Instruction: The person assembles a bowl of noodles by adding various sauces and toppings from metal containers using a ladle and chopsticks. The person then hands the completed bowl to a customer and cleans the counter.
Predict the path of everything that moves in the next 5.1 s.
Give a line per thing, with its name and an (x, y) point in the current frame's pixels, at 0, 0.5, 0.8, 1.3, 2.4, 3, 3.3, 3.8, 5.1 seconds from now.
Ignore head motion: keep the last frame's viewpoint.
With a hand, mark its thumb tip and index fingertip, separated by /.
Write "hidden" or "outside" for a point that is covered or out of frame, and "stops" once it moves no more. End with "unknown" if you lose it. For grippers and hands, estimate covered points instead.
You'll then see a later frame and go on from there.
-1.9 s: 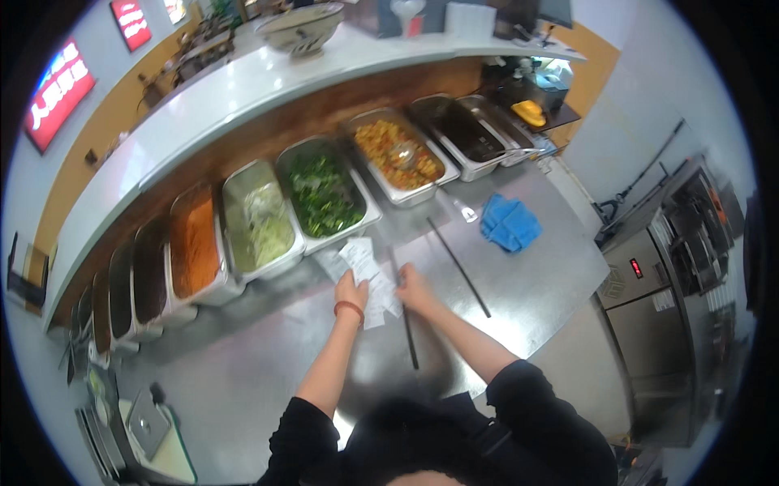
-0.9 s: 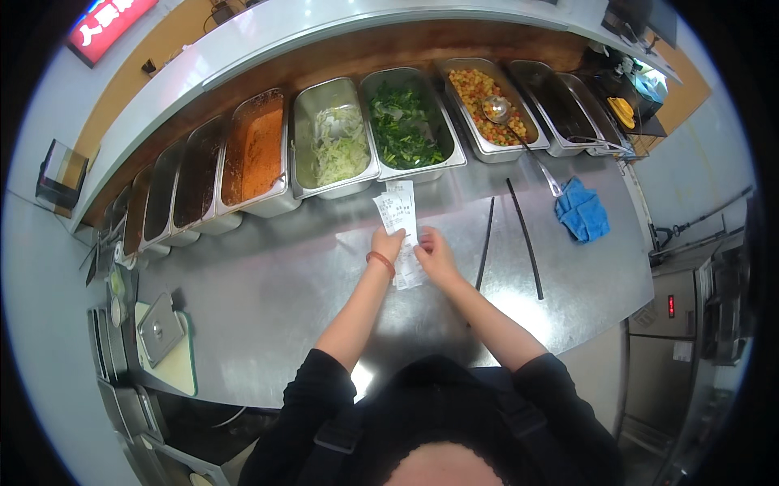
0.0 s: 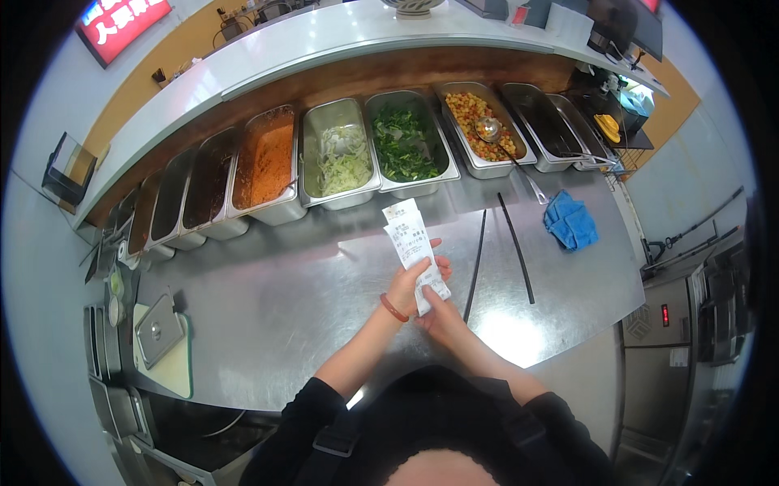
white paper receipts: (415, 253) (399, 279) (390, 279) (375, 278) (419, 262) (431, 313) (441, 301) (361, 287) (355, 293)
pair of long black chopsticks: (497, 256) (497, 256) (497, 256) (497, 256) (497, 256) (497, 256) (497, 256) (494, 253) (517, 229)
left hand: (426, 258)/(435, 241) (382, 242)/(392, 242) (383, 248)/(382, 265) (368, 247)/(370, 260) (427, 275)/(439, 260) (444, 307)/(450, 305) (431, 307)/(439, 309) (353, 285)/(345, 278) (330, 286)/(328, 282)
right hand: (428, 290)/(419, 285) (417, 296)/(415, 293) (417, 309)/(408, 296) (424, 333)/(428, 306) (435, 303)/(433, 298) (447, 288)/(445, 267) (460, 272)/(460, 259) (508, 277)/(514, 271) (503, 166)/(504, 167)

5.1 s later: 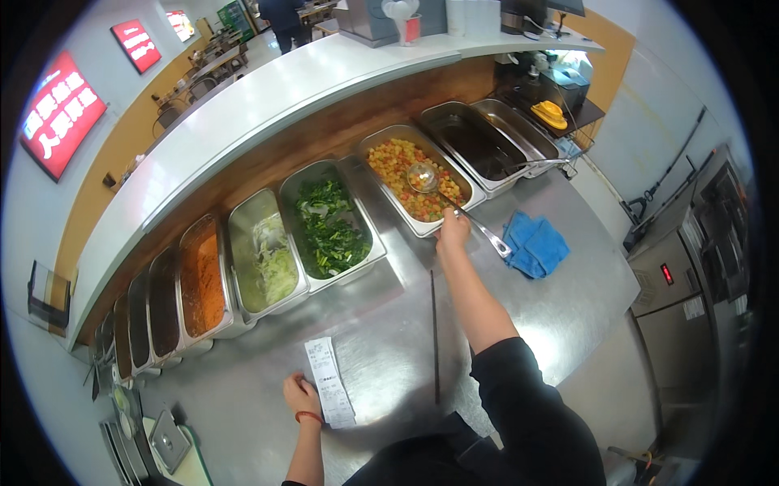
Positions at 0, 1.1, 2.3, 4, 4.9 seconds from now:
right hand: (445, 209)/(447, 209) (445, 206)/(444, 206) (389, 235)/(389, 243) (436, 209)/(436, 206) (434, 209)/(435, 208)

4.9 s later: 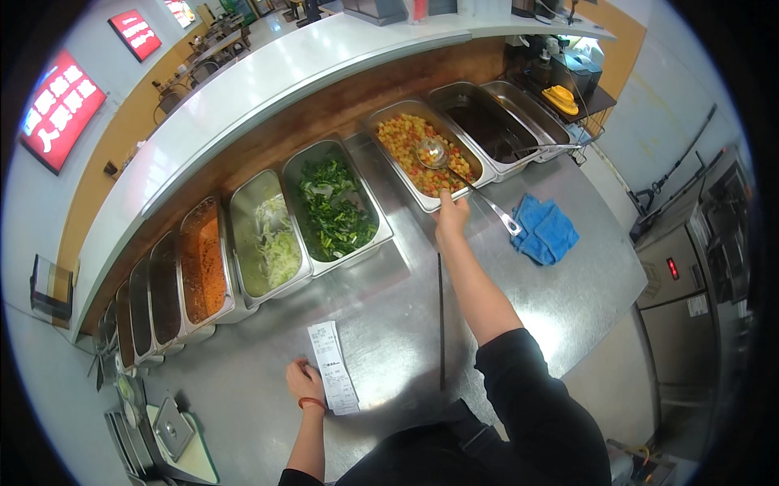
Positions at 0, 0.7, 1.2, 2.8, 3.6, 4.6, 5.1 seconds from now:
steel pan of dark leafy greens: (335, 204) (338, 202) (348, 203) (352, 193) stops
right hand: (444, 189)/(444, 188) (363, 239)/(363, 244) (381, 237)/(381, 239) (384, 224)/(385, 226) stops

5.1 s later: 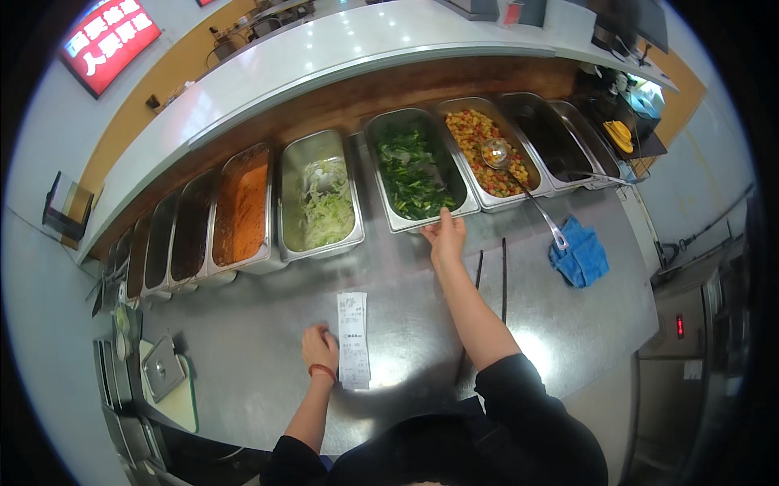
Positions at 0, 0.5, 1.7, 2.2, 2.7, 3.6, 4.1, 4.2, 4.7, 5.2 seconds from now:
pair of long black chopsticks: (491, 294) (491, 294) (491, 294) (491, 294) (491, 294) (486, 309) (443, 304) (465, 272) (469, 237) (363, 191)
steel pan of shredded cabbage: (319, 194) (319, 194) (335, 189) (334, 190) (334, 192) (327, 202) stops
right hand: (446, 208)/(443, 214) (340, 240)/(338, 246) (363, 231)/(358, 234) (362, 232)/(357, 235) (363, 232)/(360, 237) (494, 336)/(475, 326) (443, 309)/(440, 306) (445, 280)/(447, 278) (450, 225)/(453, 238) (370, 179)/(362, 184)

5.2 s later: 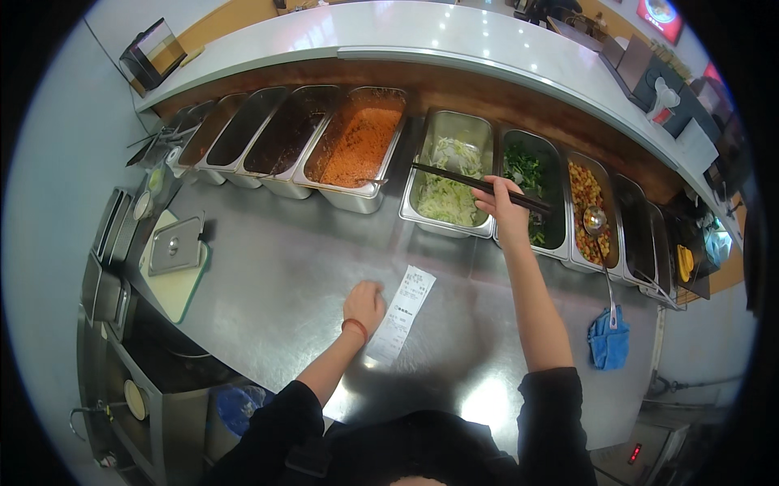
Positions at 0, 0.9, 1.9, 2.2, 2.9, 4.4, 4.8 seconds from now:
white paper receipts: (400, 315) (400, 315) (400, 315) (400, 301) (498, 316) (526, 313) (526, 313)
pair of long black chopsticks: (482, 186) (489, 199) (544, 373) (534, 397) (544, 424) (506, 411) (504, 409)
steel pan of orange sauce: (359, 143) (359, 143) (359, 143) (359, 143) hidden (372, 132) (371, 137)
left hand: (377, 294)/(379, 290) (378, 294)/(380, 289) (371, 292)/(361, 281) (377, 292)/(369, 269) (474, 291)/(474, 272) (374, 166)/(373, 166) (376, 174)/(371, 172)
right hand: (503, 180)/(492, 179) (503, 197)/(491, 191) (557, 389)/(550, 378) (545, 415)/(540, 403) (550, 445)/(548, 433) (502, 407)/(502, 415) (501, 406)/(501, 412)

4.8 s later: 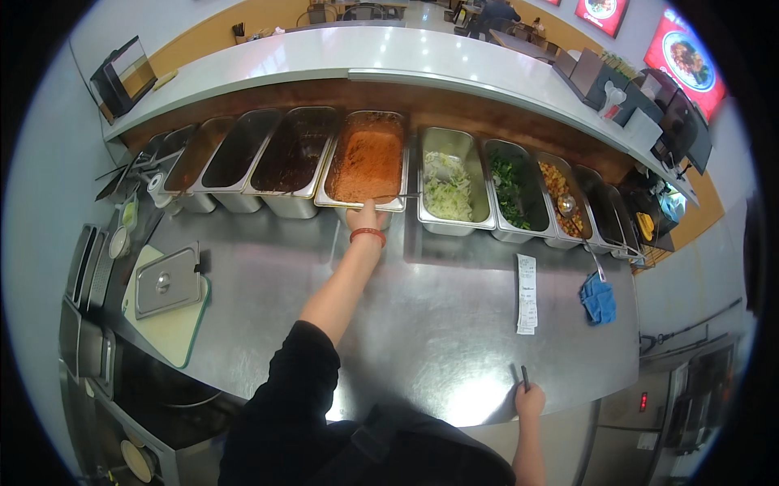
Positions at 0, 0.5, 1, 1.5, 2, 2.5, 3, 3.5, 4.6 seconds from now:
pair of long black chopsticks: (526, 386) (527, 389) (527, 394) (525, 392) (524, 405) (519, 407) (520, 405) (523, 397) (530, 388)
steel pan of orange sauce: (366, 162) (375, 163) (381, 159) (383, 163) (381, 163) (376, 161) (377, 163) (380, 162) (383, 164)
left hand: (371, 197)/(363, 196) (381, 202)/(372, 196) (382, 197)/(374, 190) (381, 199)/(374, 192) (371, 197)/(368, 197) (364, 195)/(361, 193) (369, 196)/(365, 194) (378, 198)/(376, 197) (303, 191)/(300, 195)

